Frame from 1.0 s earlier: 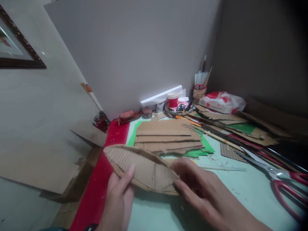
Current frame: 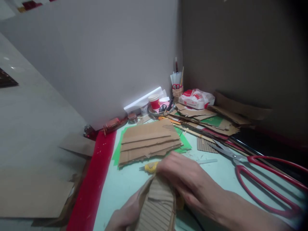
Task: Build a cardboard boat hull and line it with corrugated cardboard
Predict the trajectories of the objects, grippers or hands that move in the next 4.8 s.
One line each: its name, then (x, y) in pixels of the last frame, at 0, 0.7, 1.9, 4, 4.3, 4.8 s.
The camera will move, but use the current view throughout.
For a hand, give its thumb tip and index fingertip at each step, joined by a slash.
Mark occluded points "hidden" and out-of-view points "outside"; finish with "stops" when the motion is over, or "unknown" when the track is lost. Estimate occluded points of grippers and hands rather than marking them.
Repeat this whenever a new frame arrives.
cardboard boat hull with corrugated lining: (157, 207) (157, 189) (158, 193) (159, 204) (157, 205) (157, 214)
right hand: (168, 171)/(158, 176) (162, 171)/(159, 168) (165, 172)/(163, 180) (158, 180)/(151, 167) (157, 180)/(152, 176) (159, 179)/(155, 184)

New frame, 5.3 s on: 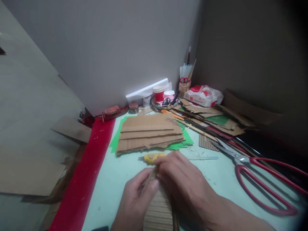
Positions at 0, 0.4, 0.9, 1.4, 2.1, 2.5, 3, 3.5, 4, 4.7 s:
cardboard boat hull with corrugated lining: (158, 207) (159, 209) (134, 203) (121, 205) (124, 205) (123, 211) (127, 207) (130, 203) (135, 197) (132, 193)
left hand: (162, 177)/(166, 170) (162, 177)/(167, 182) (138, 164)/(143, 172) (118, 154)/(123, 157) (120, 157)/(125, 161) (121, 166)/(126, 170) (124, 171)/(131, 163) (130, 171)/(131, 156) (131, 169)/(128, 153) (121, 160)/(139, 163)
right hand: (166, 175)/(161, 184) (164, 173)/(159, 180) (174, 156)/(178, 170) (167, 167)/(171, 179) (160, 166)/(164, 175) (131, 196)/(127, 168) (127, 196)/(129, 165) (133, 201)/(135, 162) (151, 195)/(144, 157) (165, 163)/(176, 168)

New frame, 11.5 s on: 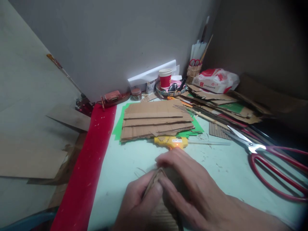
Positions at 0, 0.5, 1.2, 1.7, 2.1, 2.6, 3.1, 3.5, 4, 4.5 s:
cardboard boat hull with corrugated lining: (163, 209) (162, 211) (164, 211) (167, 215) (170, 195) (168, 193) (172, 202) (169, 207) (187, 205) (190, 202)
left hand: (168, 177)/(173, 181) (168, 180)/(169, 197) (171, 179)/(170, 193) (169, 181)/(171, 203) unknown
right hand: (167, 178)/(158, 169) (168, 183)/(161, 174) (168, 182)/(160, 170) (169, 181)/(164, 188) (178, 155)/(178, 157) (170, 166)/(161, 152) (172, 174)/(163, 147) (180, 148)/(170, 151) (189, 137)/(174, 148) (195, 136)/(174, 137)

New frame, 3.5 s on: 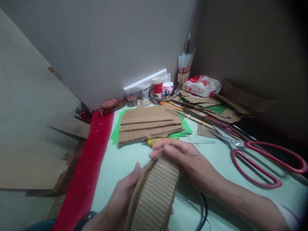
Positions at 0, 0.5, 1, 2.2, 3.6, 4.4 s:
cardboard boat hull with corrugated lining: (154, 194) (167, 190) (169, 187) (149, 175) (153, 180) (157, 183)
right hand: (163, 146)/(156, 149) (170, 136)/(159, 146) (174, 135)/(160, 137) (156, 169)/(149, 147) (155, 161)/(164, 172) (161, 152)/(165, 164)

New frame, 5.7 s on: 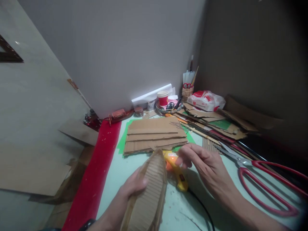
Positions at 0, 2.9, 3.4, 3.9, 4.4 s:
cardboard boat hull with corrugated lining: (148, 192) outside outside outside outside
large red-handled scissors: (248, 165) outside (178, 226) (175, 221) (177, 223)
left hand: (148, 178)/(154, 161) (150, 185)/(159, 187) (151, 188)/(161, 189) (153, 189)/(161, 191) (156, 190)/(164, 188)
right hand: (182, 146)/(180, 164) outside/(190, 211) outside/(171, 200) outside/(165, 216) outside

